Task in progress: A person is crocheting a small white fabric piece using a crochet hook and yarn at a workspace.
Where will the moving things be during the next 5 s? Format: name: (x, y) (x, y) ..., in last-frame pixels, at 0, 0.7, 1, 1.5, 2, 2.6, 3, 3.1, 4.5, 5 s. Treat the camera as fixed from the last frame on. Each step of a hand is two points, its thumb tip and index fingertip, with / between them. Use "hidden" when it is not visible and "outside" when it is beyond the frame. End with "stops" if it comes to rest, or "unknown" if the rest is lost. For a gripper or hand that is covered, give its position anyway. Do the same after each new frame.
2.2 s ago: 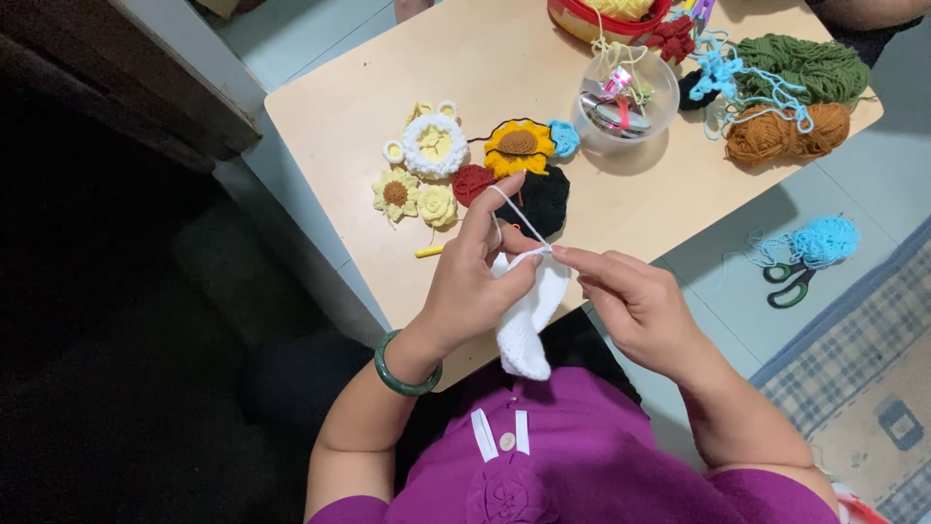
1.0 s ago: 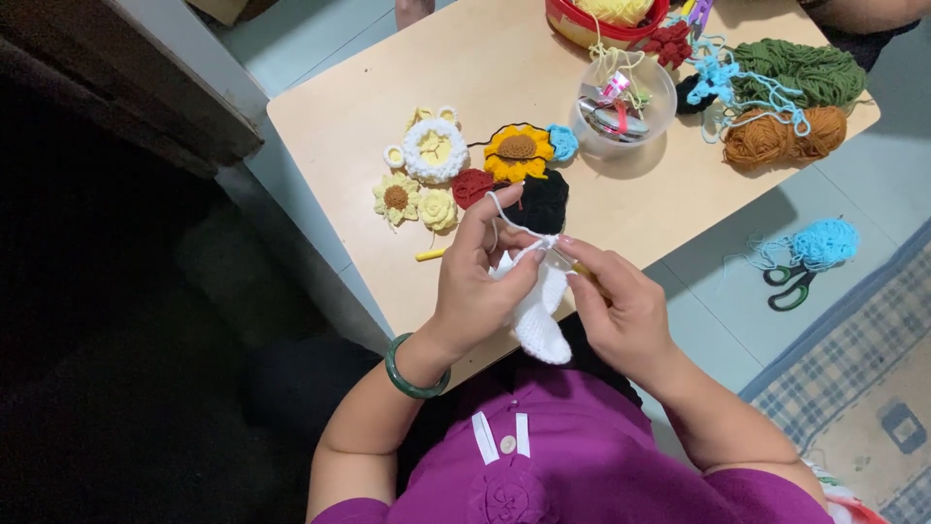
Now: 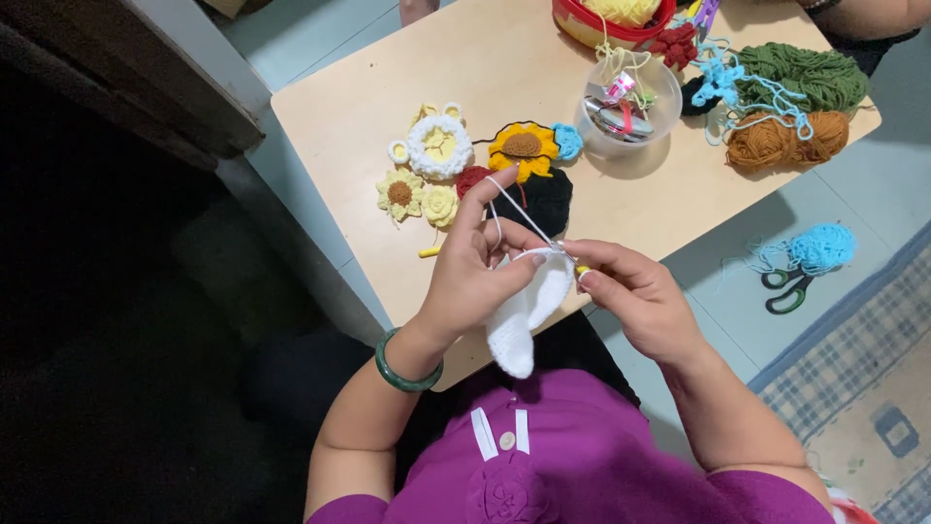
white crocheted fabric piece: (527, 309) (527, 315) (526, 316) (525, 317) (530, 318) (553, 311) (545, 295) (545, 294) (529, 311) (515, 322)
left hand: (543, 265)/(513, 172) (541, 267)/(519, 171) (540, 269)/(522, 175) (542, 268)/(524, 177) (541, 268)/(522, 180) (552, 266)/(534, 197) (553, 259)/(491, 189) (558, 260)/(486, 185) (547, 265)/(532, 175) (557, 286)/(545, 178)
right hand: (585, 273)/(564, 240) (593, 272)/(566, 246) (591, 271)/(564, 245) (604, 278)/(564, 264) (597, 283)/(559, 264) (590, 280)/(564, 254) (586, 273)/(571, 242) (585, 270)/(574, 240) (600, 272)/(570, 249) (589, 284)/(585, 255)

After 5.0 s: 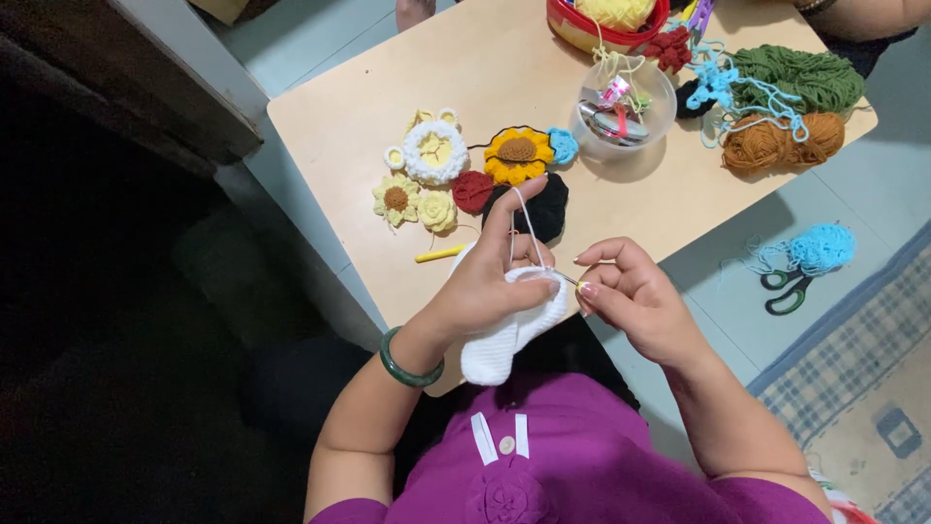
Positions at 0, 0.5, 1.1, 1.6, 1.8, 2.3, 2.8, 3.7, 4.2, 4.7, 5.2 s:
white crocheted fabric piece: (512, 326) (500, 332) (493, 331) (508, 328) (497, 323) (518, 330) (511, 342) (496, 341) (492, 341) (505, 346) (528, 290)
yellow-handled crochet hook: (585, 287) (594, 289) (590, 296) (586, 292) (585, 291) (584, 284) (582, 298) (600, 297) (595, 305) (599, 311) (577, 294)
left hand: (553, 289)/(540, 182) (544, 314)/(554, 194) (535, 311)/(572, 217) (546, 300)/(559, 200) (536, 295)/(559, 201) (552, 300)/(565, 212) (556, 319)/(562, 202) (542, 332)/(564, 218) (538, 333)/(572, 228) (546, 336)/(579, 233) (553, 286)/(557, 193)
right hand: (586, 287)/(582, 258) (590, 294)/(588, 271) (597, 293)/(583, 295) (592, 293)/(581, 276) (589, 294)/(580, 273) (586, 287)/(572, 265) (587, 299)/(575, 286) (597, 297)/(586, 294) (601, 300)/(585, 303) (606, 311)/(594, 313) (575, 292)/(549, 261)

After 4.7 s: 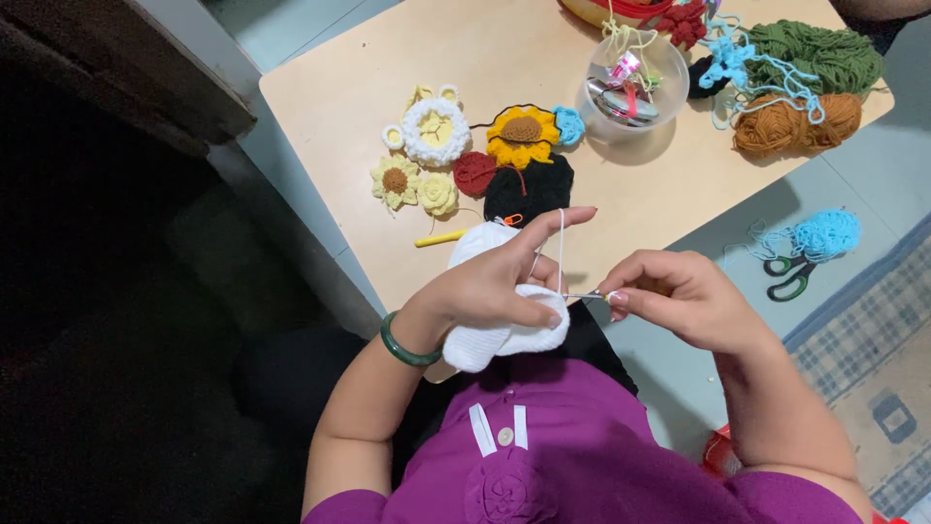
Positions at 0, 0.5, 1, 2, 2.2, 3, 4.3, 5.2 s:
white crocheted fabric piece: (509, 332) (534, 275) (522, 313) (513, 311) (509, 314) (504, 313) (525, 296) (529, 263)
yellow-handled crochet hook: (607, 297) (583, 279) (587, 270) (596, 274) (596, 280) (595, 278) (579, 245) (574, 221)
left hand: (552, 323)/(588, 216) (560, 271)/(567, 173) (562, 282)/(551, 170) (554, 291)/(554, 174) (550, 294)/(558, 182) (547, 293)/(568, 193) (555, 263)/(553, 184) (479, 302)/(477, 287)
right hand: (614, 297)/(602, 299) (582, 277)/(555, 245) (589, 278)/(568, 251) (604, 283)/(588, 271) (606, 287)/(589, 277) (606, 284)/(588, 275) (559, 256)/(558, 253) (560, 226)/(558, 224)

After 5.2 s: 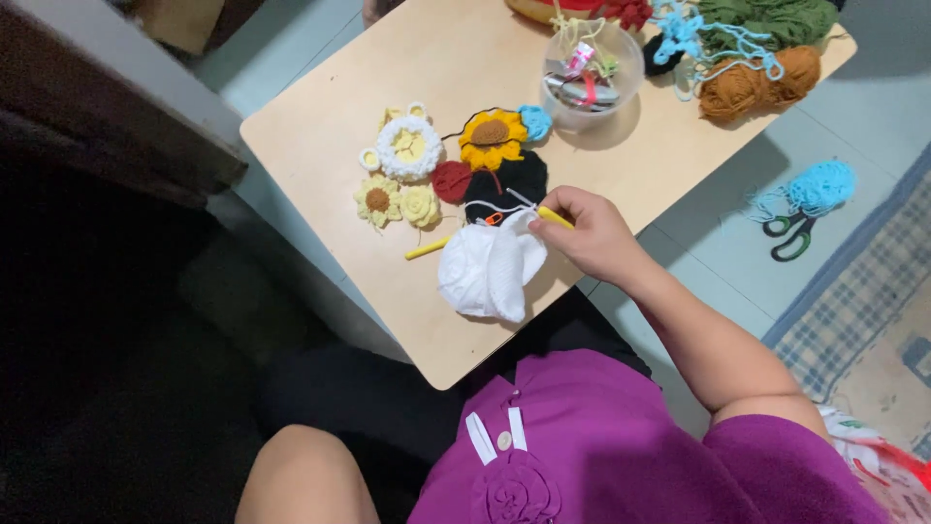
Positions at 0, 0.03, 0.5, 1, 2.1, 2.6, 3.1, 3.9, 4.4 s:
white crocheted fabric piece: (514, 262) (513, 261) (518, 260) (527, 240) (483, 281) (480, 287) (479, 287) (479, 292) (475, 298)
yellow-handled crochet hook: (550, 215) (549, 214) (557, 213) (586, 193) (529, 222) (526, 230) (520, 229) (530, 240) hidden
left hand: (457, 304)/(456, 290) (444, 292)/(444, 282) (390, 504)/(405, 460) (462, 421)/(437, 415) (491, 234)/(491, 193) (491, 236)/(489, 198) (490, 239)/(487, 198) (495, 246)/(497, 213) (489, 246)/(493, 210)
right hand: (537, 222)/(536, 220) (537, 221)/(535, 220) (542, 222)/(541, 220) (563, 208)/(566, 204) (515, 234)/(509, 228) (516, 244)/(508, 218) (522, 238)/(505, 212) (554, 241)/(512, 234) (564, 248)/(514, 240)

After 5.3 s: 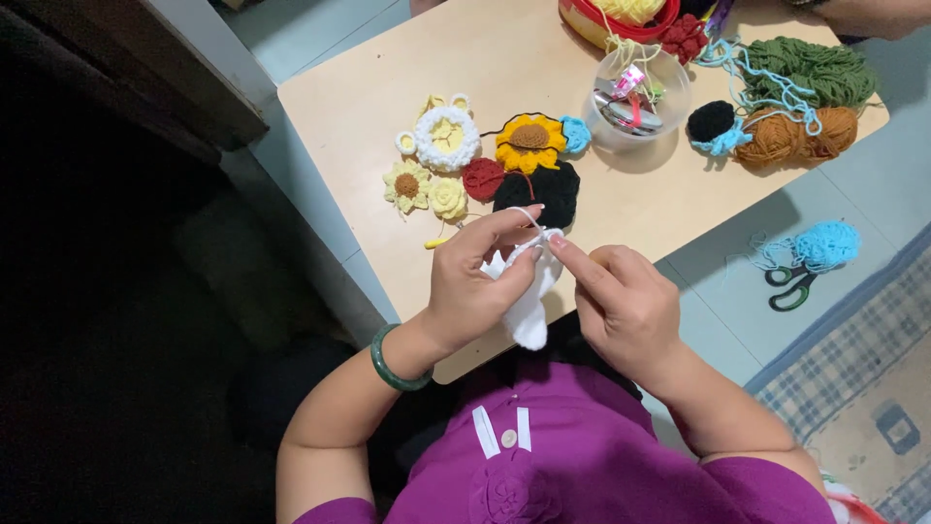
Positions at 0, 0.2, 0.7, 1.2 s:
white crocheted fabric piece: (527, 295) (530, 286) (530, 271) (541, 280)
left hand: (534, 249)/(538, 213) (534, 248)/(531, 215) (534, 246)/(533, 222) (542, 249)/(529, 195)
right hand: (587, 267)/(553, 244) (582, 265)/(552, 242) (573, 260)/(552, 237) (566, 263)/(565, 243)

